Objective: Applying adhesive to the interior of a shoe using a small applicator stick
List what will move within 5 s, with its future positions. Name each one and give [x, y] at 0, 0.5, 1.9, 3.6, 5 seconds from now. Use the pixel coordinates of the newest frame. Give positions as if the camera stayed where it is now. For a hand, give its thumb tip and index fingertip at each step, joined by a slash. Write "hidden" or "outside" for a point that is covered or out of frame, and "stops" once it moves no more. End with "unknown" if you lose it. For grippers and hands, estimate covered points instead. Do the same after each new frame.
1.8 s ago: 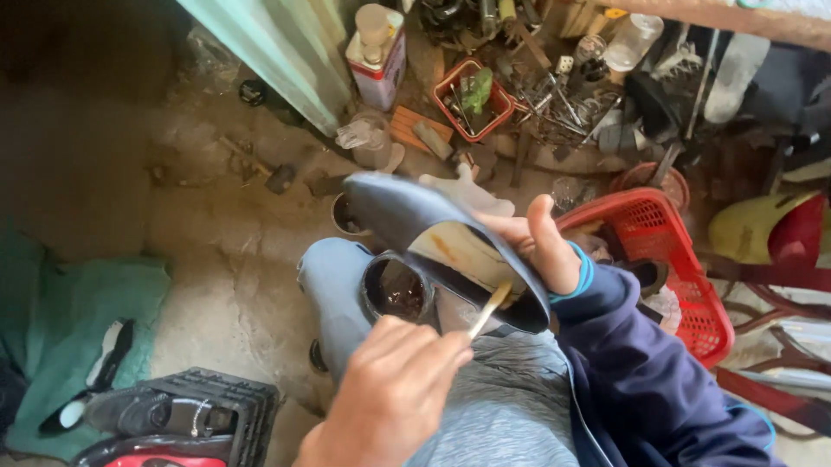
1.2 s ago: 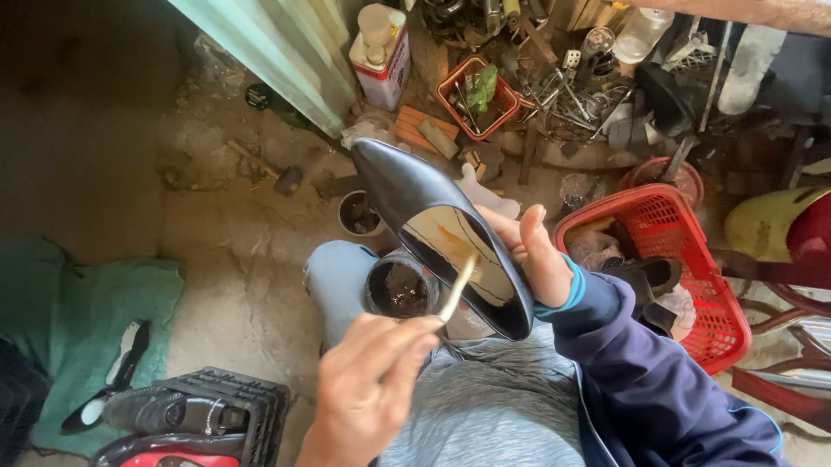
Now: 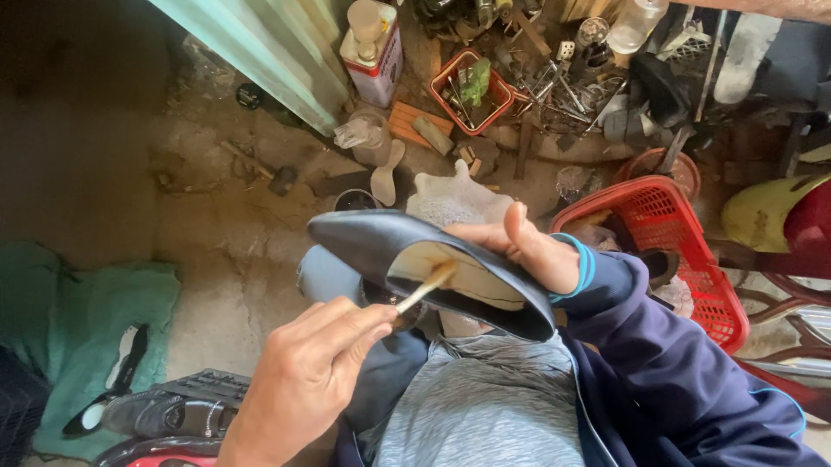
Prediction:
black pointed shoe: [435, 272] [408, 285] [398, 299] [352, 289] [383, 281]
white toothbrush glue applicator: [421, 291] hidden hidden [155, 327] [352, 272]
left hand: [386, 332]/[397, 306] [430, 324]/[447, 308] [434, 340]/[436, 346] [256, 385]/[169, 350] [341, 308]/[341, 306]
right hand: [517, 204]/[422, 251] [460, 221]/[398, 266] [452, 241]/[388, 281] [451, 263]/[322, 279] [418, 249]/[363, 235]

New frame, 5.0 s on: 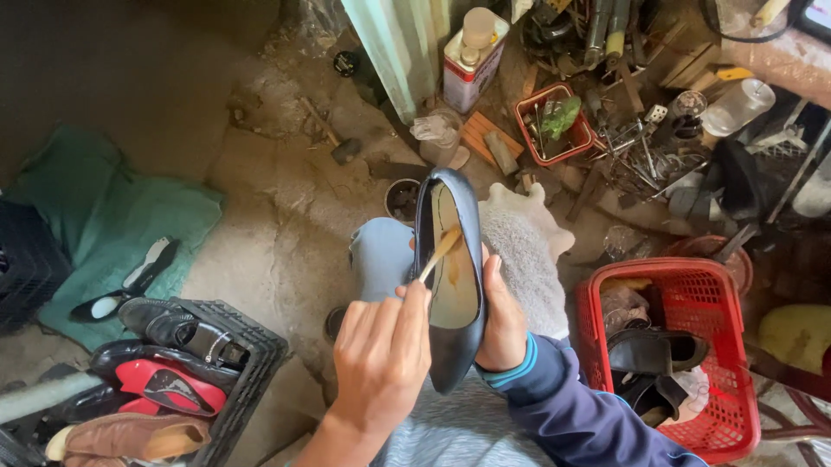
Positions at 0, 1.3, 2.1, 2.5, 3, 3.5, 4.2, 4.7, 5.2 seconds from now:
black pointed shoe: [451, 276] [483, 260] [470, 277] [466, 291] [469, 261] [468, 275] [551, 244] outside outside
white toothbrush glue applicator: [436, 258] [456, 316] [470, 315] [464, 295] [477, 295] [457, 266] [341, 252] hidden hidden
left hand: [416, 288]/[417, 286] [437, 341]/[434, 359] [435, 335]/[436, 333] [440, 327]/[441, 309] [430, 314]/[442, 316] [404, 268]/[426, 267] [302, 261]/[314, 257] unknown
right hand: [496, 258]/[443, 228] [530, 260]/[452, 240] [564, 247]/[454, 237] [543, 247]/[441, 246] [529, 224]/[450, 226] [536, 227]/[440, 238] [615, 228]/[527, 202] outside outside

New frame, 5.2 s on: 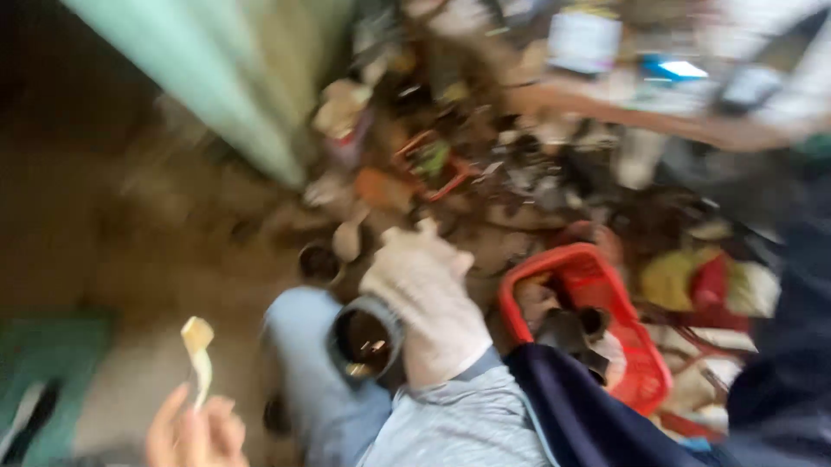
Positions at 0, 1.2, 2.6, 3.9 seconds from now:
white toothbrush glue applicator: hidden outside [177, 381] outside
round black glue pot: [364, 339] [372, 272] [393, 229] hidden
right hand: [734, 85]/[724, 93] [372, 314]/[363, 233] [404, 234]/[380, 201] [161, 341]/[141, 324]

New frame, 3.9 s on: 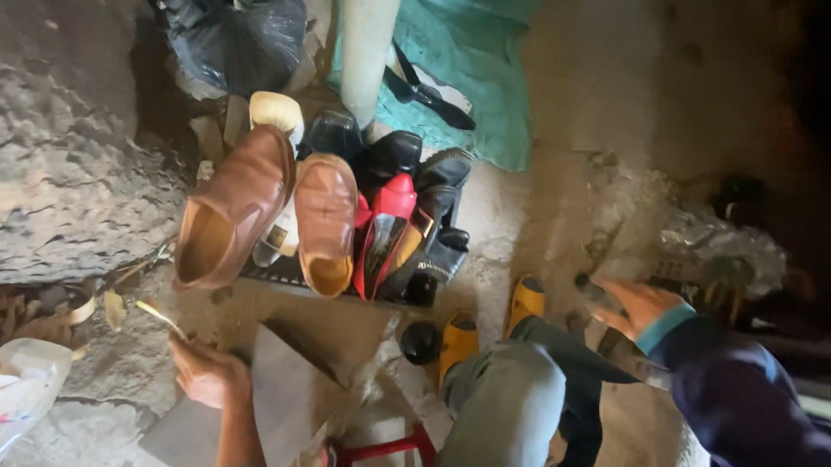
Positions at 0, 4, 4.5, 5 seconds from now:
white toothbrush glue applicator: [162, 319] hidden [589, 452] [557, 391]
black pointed shoe: [396, 84] hidden hidden [514, 430]
black and white insoles: [441, 99] outside [533, 427] [465, 402]
right hand: [596, 312]/[597, 277] outside [563, 456]/[566, 462] [486, 445]/[480, 440]

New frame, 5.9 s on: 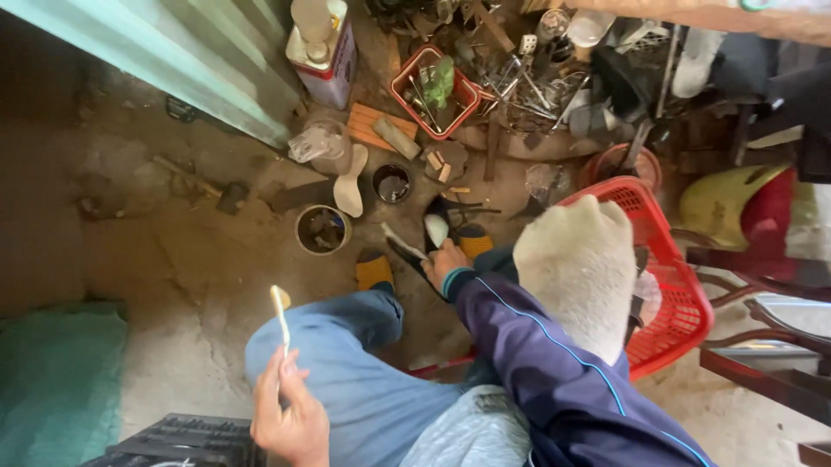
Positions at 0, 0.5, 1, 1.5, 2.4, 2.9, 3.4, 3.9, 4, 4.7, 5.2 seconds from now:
white toothbrush glue applicator: [282, 320] [287, 312] [309, 333] [335, 333] [389, 197] [388, 187] [384, 183] [372, 181] [365, 184] [322, 208] [565, 421]
black pointed shoe: [438, 227] [443, 235] [455, 218] [605, 342] [636, 317] [636, 317] [636, 317] [636, 317] [636, 317] [616, 316] [649, 348]
left hand: [283, 364]/[284, 352] [281, 349]/[284, 340] [305, 377]/[306, 363] [325, 370]/[327, 357] [384, 210]/[385, 217] [390, 199]/[390, 201] [379, 199]/[378, 199] [355, 185]/[353, 202] [350, 193]/[357, 201] [266, 249]/[292, 238] outside/[504, 443]
right hand: [420, 263]/[430, 264] [421, 267]/[433, 267] [469, 255]/[482, 224] [658, 426]/[670, 424] [669, 360]/[659, 354] unknown

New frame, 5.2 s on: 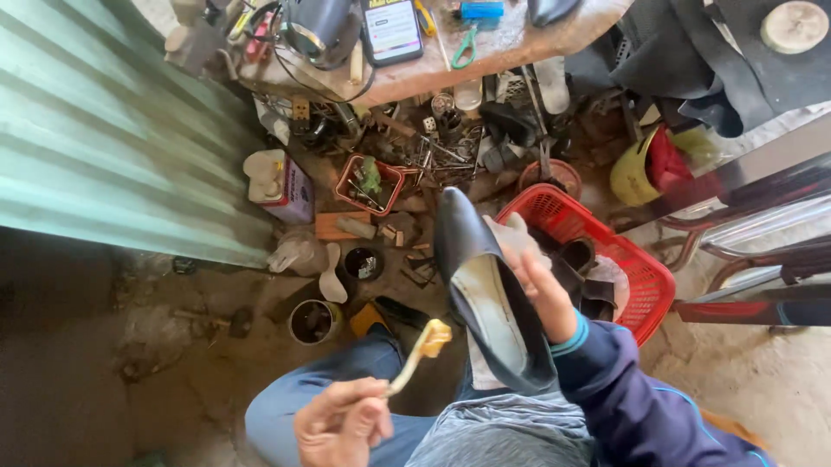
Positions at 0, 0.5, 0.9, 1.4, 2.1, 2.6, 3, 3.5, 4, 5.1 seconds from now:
white toothbrush glue applicator: [415, 357] [413, 347] [424, 360] [419, 339] [413, 309] [455, 337] [465, 334] [463, 339] [461, 343] [492, 365]
black pointed shoe: [491, 292] [437, 321] [443, 319] [434, 319] [447, 303] [451, 309] [447, 290] [453, 289] [460, 282] [469, 288]
left hand: [363, 403]/[375, 387] [404, 398]/[399, 382] [426, 412]/[426, 392] [431, 349]/[416, 329] [417, 345]/[414, 334] [454, 370]/[449, 352] [459, 378]/[459, 356] [435, 319]/[434, 295] [454, 366]/[452, 382] [471, 389]/[476, 379]
right hand: [514, 263]/[475, 239] [470, 280]/[407, 306] [473, 274]/[412, 311] [468, 282]/[421, 289] [486, 267]/[439, 281] [482, 252]/[449, 268] [473, 238]/[420, 249] [480, 262]/[467, 232] [495, 255]/[464, 231] [486, 229]/[481, 248]

